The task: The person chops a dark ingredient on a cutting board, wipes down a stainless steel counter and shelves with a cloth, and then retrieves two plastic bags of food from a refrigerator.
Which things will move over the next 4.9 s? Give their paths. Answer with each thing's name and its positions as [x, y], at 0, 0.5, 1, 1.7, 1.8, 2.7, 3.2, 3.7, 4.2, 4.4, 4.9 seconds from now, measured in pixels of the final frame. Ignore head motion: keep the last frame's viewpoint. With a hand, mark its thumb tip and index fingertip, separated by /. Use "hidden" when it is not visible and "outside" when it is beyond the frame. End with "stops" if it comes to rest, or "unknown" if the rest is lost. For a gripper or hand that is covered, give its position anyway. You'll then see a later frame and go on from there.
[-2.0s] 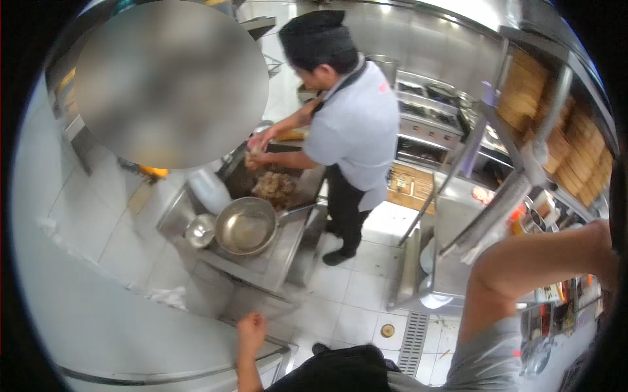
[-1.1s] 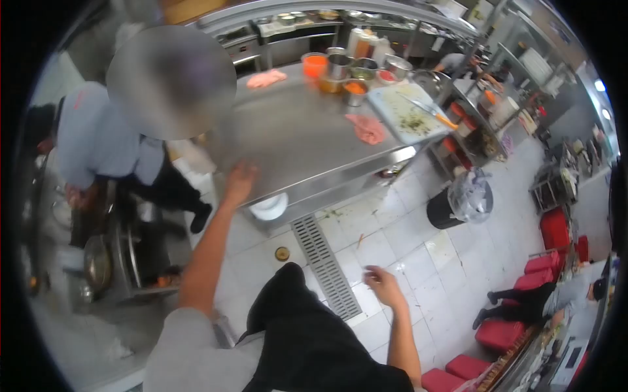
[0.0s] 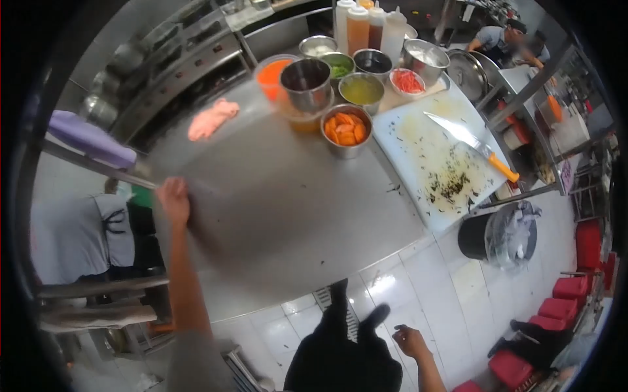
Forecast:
pink cleaning cloth: [173, 190] [301, 193] [295, 252] [341, 216] [345, 216] [345, 214] [334, 215] [338, 213] [342, 216] [338, 218] [338, 220]
knife with a yellow-orange handle: [478, 148] [478, 148] [478, 148] [468, 144] [472, 141] [476, 127] [461, 131] [437, 152] [454, 166] [483, 163] [452, 198]
pile of dark chopped scraps: [447, 186] [447, 186] [447, 186] [447, 186] [447, 186] [447, 186] [447, 186] [447, 186] [447, 186] [447, 186] [434, 186]
left hand: [182, 189]/[179, 181] [311, 206]/[312, 197] [319, 262]/[311, 243] [367, 226]/[341, 208] [375, 227]/[345, 208] [378, 222]/[353, 203] [361, 222]/[342, 207] [369, 220]/[344, 205] [370, 222]/[349, 206] [360, 224]/[346, 206] [356, 232]/[347, 207]
right hand: [396, 336]/[396, 330] [404, 332]/[406, 323] [425, 323]/[425, 313] [493, 171]/[490, 155] [498, 173]/[495, 156] [496, 155]/[492, 145] [489, 156]/[482, 143] [476, 161]/[466, 150] [488, 186]/[480, 174] [503, 196]/[500, 183] [456, 242]/[459, 228]

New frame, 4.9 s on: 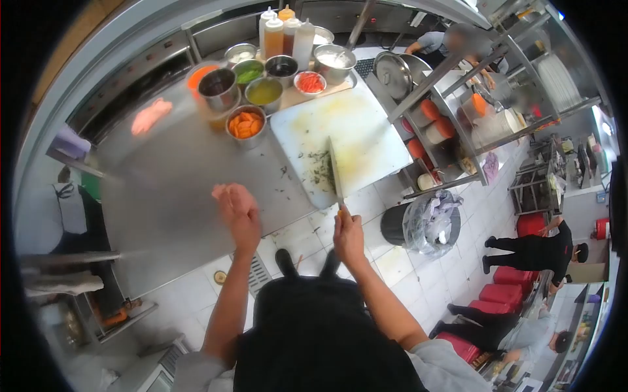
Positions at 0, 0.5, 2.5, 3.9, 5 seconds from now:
pink cleaning cloth: [234, 198] [232, 197] [258, 177] [124, 230] [385, 147]
knife with a yellow-orange handle: [337, 180] [349, 172] [357, 216] [179, 221] [185, 228]
pile of dark chopped scraps: [323, 171] [285, 186] stops
left hand: [248, 208]/[235, 186] [247, 209]/[233, 187] [266, 185]/[264, 175] [119, 225]/[113, 220] [291, 195]/[291, 182]
right hand: [338, 217]/[343, 206] [349, 199]/[353, 190] [391, 259]/[389, 246] [196, 238]/[193, 230] [386, 141]/[382, 138]

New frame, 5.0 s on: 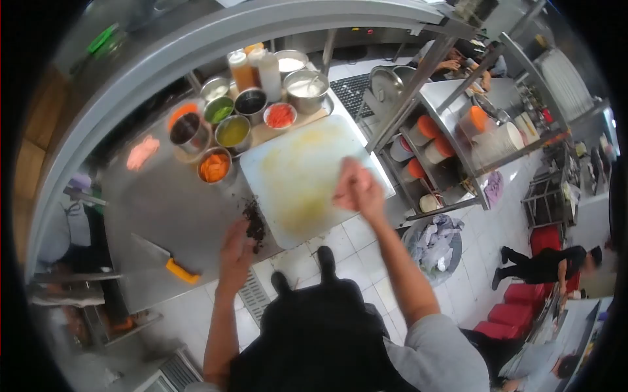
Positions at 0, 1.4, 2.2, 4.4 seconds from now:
pink cleaning cloth: [349, 186] [328, 123] [240, 161] [328, 197]
steel cup of carrot slices: [215, 168] [215, 168] [214, 167] [196, 185]
left hand: [245, 242]/[246, 229] [218, 241]/[211, 241] [206, 177]/[205, 185] [219, 240]/[210, 229]
right hand: [348, 181]/[349, 175] [321, 120]/[319, 125] [242, 168]/[234, 169] [323, 191]/[314, 188]

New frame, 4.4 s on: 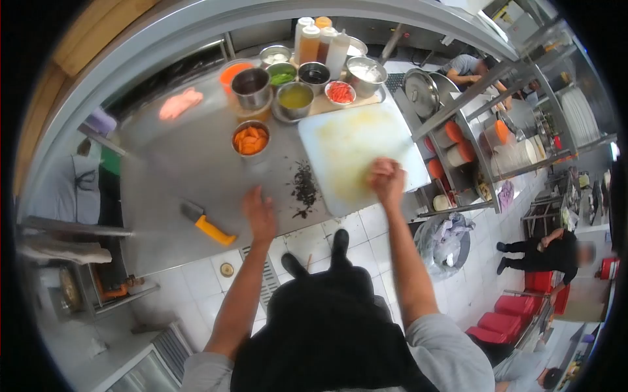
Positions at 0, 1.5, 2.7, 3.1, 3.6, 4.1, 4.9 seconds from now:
pink cleaning cloth: [383, 172] [296, 192] [282, 177] [298, 203] [306, 226] [295, 230] [446, 298]
pile of dark chopped scraps: [303, 187] [307, 211] [310, 210] [309, 220] hidden hidden [407, 246]
left hand: [269, 199]/[259, 187] [304, 217]/[327, 216] [304, 224]/[325, 222] [305, 218]/[324, 213] [302, 218]/[318, 214] [293, 230]/[310, 224] [413, 238]/[421, 245]
right hand: [379, 166]/[371, 163] [307, 194]/[297, 191] [291, 190]/[280, 191] [310, 213]/[296, 207] [317, 230]/[304, 225] [295, 241]/[282, 236] [441, 302]/[443, 295]

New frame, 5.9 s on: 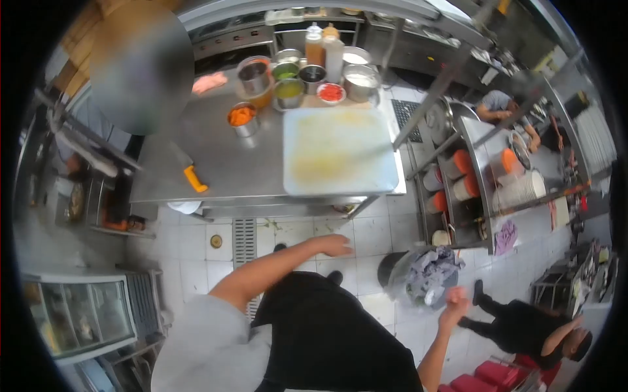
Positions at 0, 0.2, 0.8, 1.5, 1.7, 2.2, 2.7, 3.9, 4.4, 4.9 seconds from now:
pink cleaning cloth: [455, 297] [403, 269] [242, 155] [275, 194] [240, 129] [276, 164] [290, 116] [291, 168] [401, 185] [298, 161]
steel cup of carrot slices: [242, 119] [242, 119] [242, 119] [231, 126] [227, 126] [220, 123] [233, 122] [261, 114] stops
left hand: [353, 253]/[349, 244] [275, 219]/[280, 217] [223, 121]/[224, 129] [220, 125]/[223, 132] [217, 126]/[220, 132] [210, 126]/[215, 131] [224, 126]/[228, 130] [249, 122]/[252, 125] [251, 168]/[248, 157] [256, 167]/[246, 156]
right hand: [454, 298]/[458, 295] [422, 262]/[423, 259] [248, 143]/[249, 133] [263, 203]/[265, 200] [238, 140]/[234, 133] [271, 176]/[271, 159] [294, 127]/[288, 127] [292, 173]/[286, 175] [405, 184]/[399, 181] [308, 174]/[302, 173]

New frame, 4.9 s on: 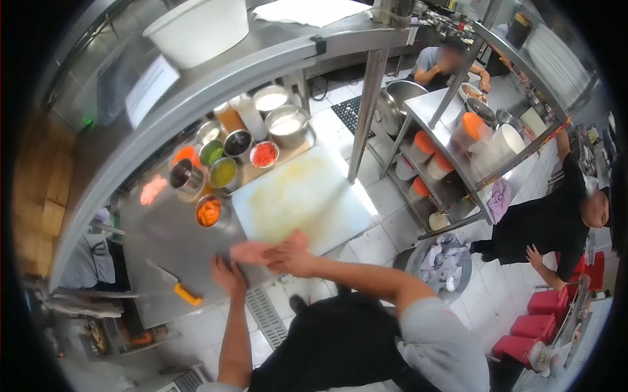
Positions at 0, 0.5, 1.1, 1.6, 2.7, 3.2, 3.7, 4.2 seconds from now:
pink cleaning cloth: [263, 252] [339, 156] [288, 209] [244, 294] [154, 300] [201, 294] [180, 319] [180, 290]
knife with a yellow-orange handle: [177, 285] [177, 285] [177, 285] [177, 285] [184, 386] [169, 340] [188, 333] [177, 353]
left hand: [232, 263]/[218, 257] [231, 263]/[219, 258] [228, 264]/[218, 260] [201, 281]/[188, 280] outside [185, 370]/[182, 364] [194, 360]/[192, 352] [184, 385]/[176, 374]
right hand: [279, 260]/[273, 259] [325, 160]/[328, 157] [302, 219]/[288, 213] [242, 281]/[235, 277] [166, 298]/[163, 299] [203, 294]/[197, 292] [191, 325]/[184, 325] [175, 285]/[172, 282]

